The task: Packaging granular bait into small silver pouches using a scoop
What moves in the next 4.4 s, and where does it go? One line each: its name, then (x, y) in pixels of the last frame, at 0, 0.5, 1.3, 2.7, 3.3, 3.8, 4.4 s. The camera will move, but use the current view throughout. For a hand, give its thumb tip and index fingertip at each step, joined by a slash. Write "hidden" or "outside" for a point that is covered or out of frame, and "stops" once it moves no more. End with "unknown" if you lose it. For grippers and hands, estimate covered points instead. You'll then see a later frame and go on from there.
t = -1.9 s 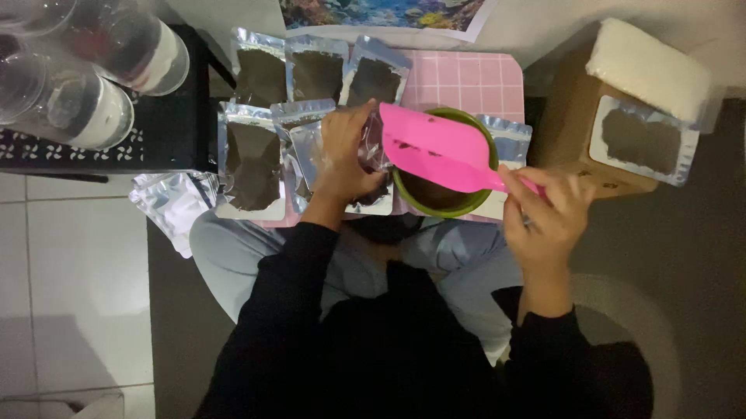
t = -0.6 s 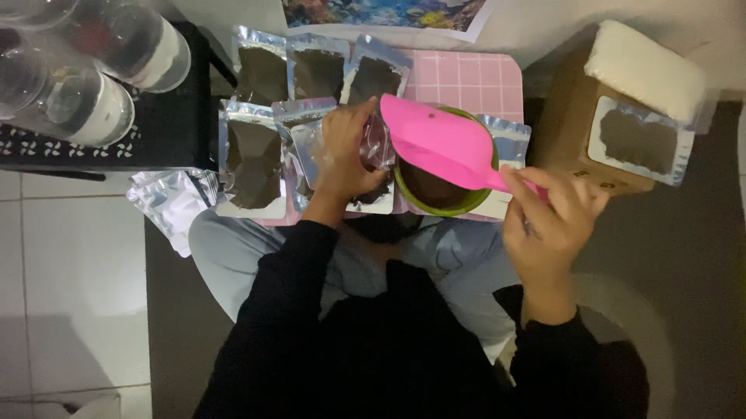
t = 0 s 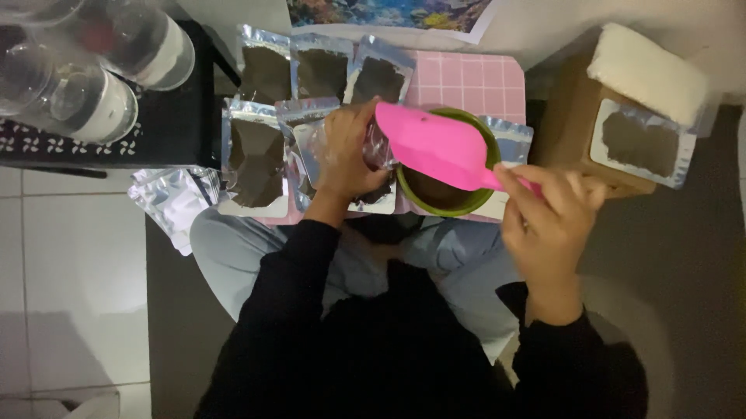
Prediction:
pink plastic scoop: (443, 149) (513, 136) (476, 172) (472, 177) (455, 164) (455, 160) (457, 156)
left hand: (398, 161)/(381, 97) (392, 162)/(376, 102) (389, 164)/(369, 105) (381, 173)/(374, 101) stops
right hand: (519, 186)/(491, 174) (578, 199)/(587, 160) (531, 190)/(524, 172) (506, 219)/(518, 201) (482, 209)/(497, 196) (481, 203)/(497, 191) (480, 199)/(498, 189)

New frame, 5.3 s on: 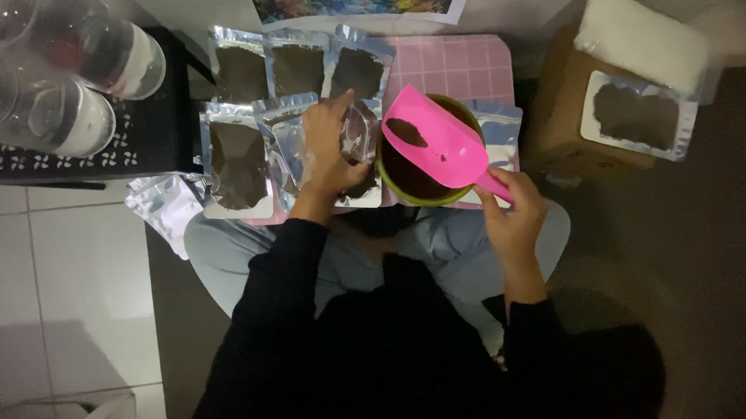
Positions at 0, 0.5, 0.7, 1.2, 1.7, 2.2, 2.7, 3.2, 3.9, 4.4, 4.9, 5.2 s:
pink plastic scoop: (442, 141) (444, 139) (447, 137) (446, 136) (447, 134) (445, 133) (449, 130) (448, 130) (451, 127) (439, 138) (434, 134) (433, 136)
right hand: (470, 183)/(487, 172) (473, 183)/(490, 170) (474, 180)/(490, 169) (476, 180)/(491, 168) (475, 179)/(491, 166) (474, 176)/(488, 163) (477, 176)/(493, 163) (476, 172)/(492, 160) (477, 174)/(494, 160) (476, 171)/(491, 162) (478, 161)/(488, 156) (481, 163)/(486, 155)

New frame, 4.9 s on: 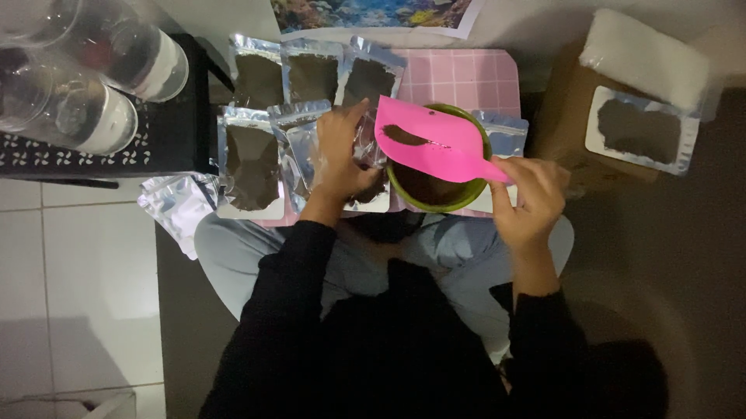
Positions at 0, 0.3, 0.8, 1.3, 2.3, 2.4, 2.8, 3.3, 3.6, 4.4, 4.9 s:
pink plastic scoop: (442, 142) (441, 144) (440, 144) (442, 140) (439, 144) (436, 145) (437, 145) (438, 140) (429, 142) (430, 143) (463, 132)
right hand: (483, 169)/(493, 164) (487, 171)/(492, 163) (488, 170)/(493, 163) (488, 168)/(494, 163) (489, 169)/(492, 164) (488, 171)/(489, 166) (487, 173)/(490, 168) (495, 169)/(493, 165) (491, 172)/(482, 167) (496, 171)/(486, 167) (508, 166)/(521, 155)

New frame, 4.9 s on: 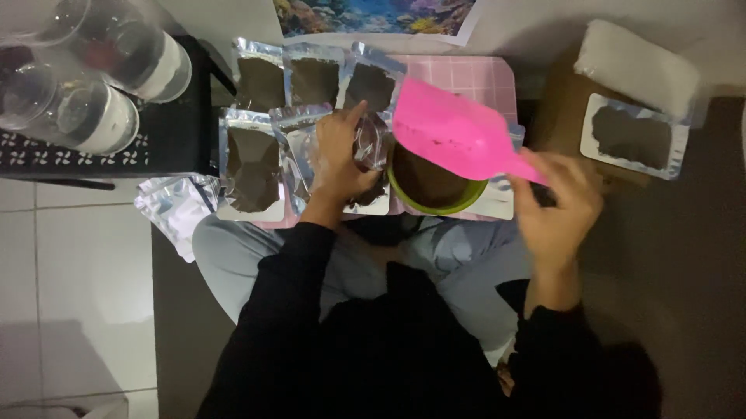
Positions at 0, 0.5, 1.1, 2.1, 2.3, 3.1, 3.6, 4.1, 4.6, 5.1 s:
pink plastic scoop: (463, 135) (498, 165) (456, 168) (468, 173) (454, 170) (448, 160) (447, 158) (457, 150) (450, 159) (435, 149)
right hand: (507, 169)/(520, 157) (545, 199)/(553, 168) (499, 200)/(489, 175) (496, 221)/(511, 201) (483, 217)/(497, 203) (472, 206)/(488, 192) (470, 204)/(485, 187) (472, 202)/(493, 188) (475, 201)/(495, 189) (476, 183)/(485, 169)

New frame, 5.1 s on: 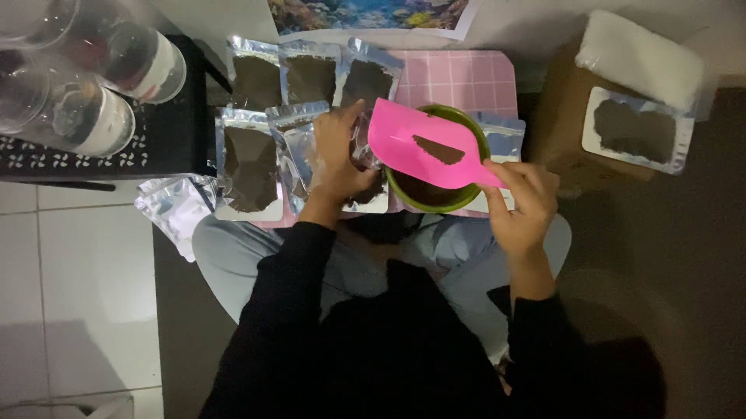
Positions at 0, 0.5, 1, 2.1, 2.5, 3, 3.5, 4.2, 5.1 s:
right hand: (477, 180)/(486, 166) (485, 173)/(489, 163) (483, 174)/(488, 163) (486, 173)/(487, 164) stops

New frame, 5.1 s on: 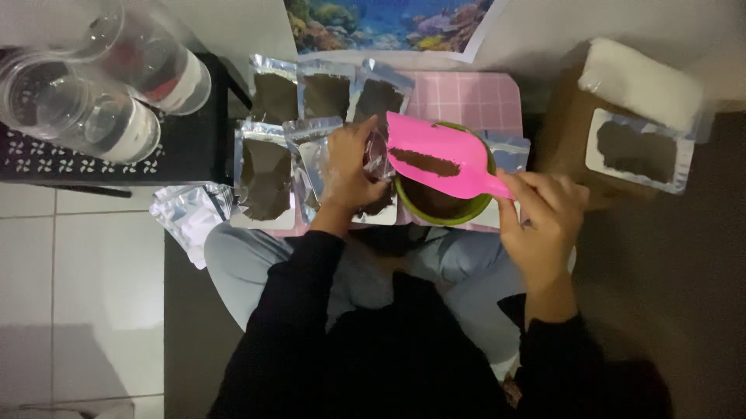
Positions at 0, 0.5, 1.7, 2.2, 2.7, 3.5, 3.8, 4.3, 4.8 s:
pink plastic scoop: (448, 158) (442, 160) (447, 157) (464, 163) (499, 176) (481, 172) (477, 171) (463, 181) (474, 182)
right hand: (495, 186)/(496, 176) (490, 188)/(491, 178) (496, 189)/(499, 175) (499, 206)/(515, 188) (547, 211)/(548, 193) (526, 183)/(517, 160) (521, 183)/(519, 163) (504, 207)/(506, 183) (508, 216)/(521, 201)

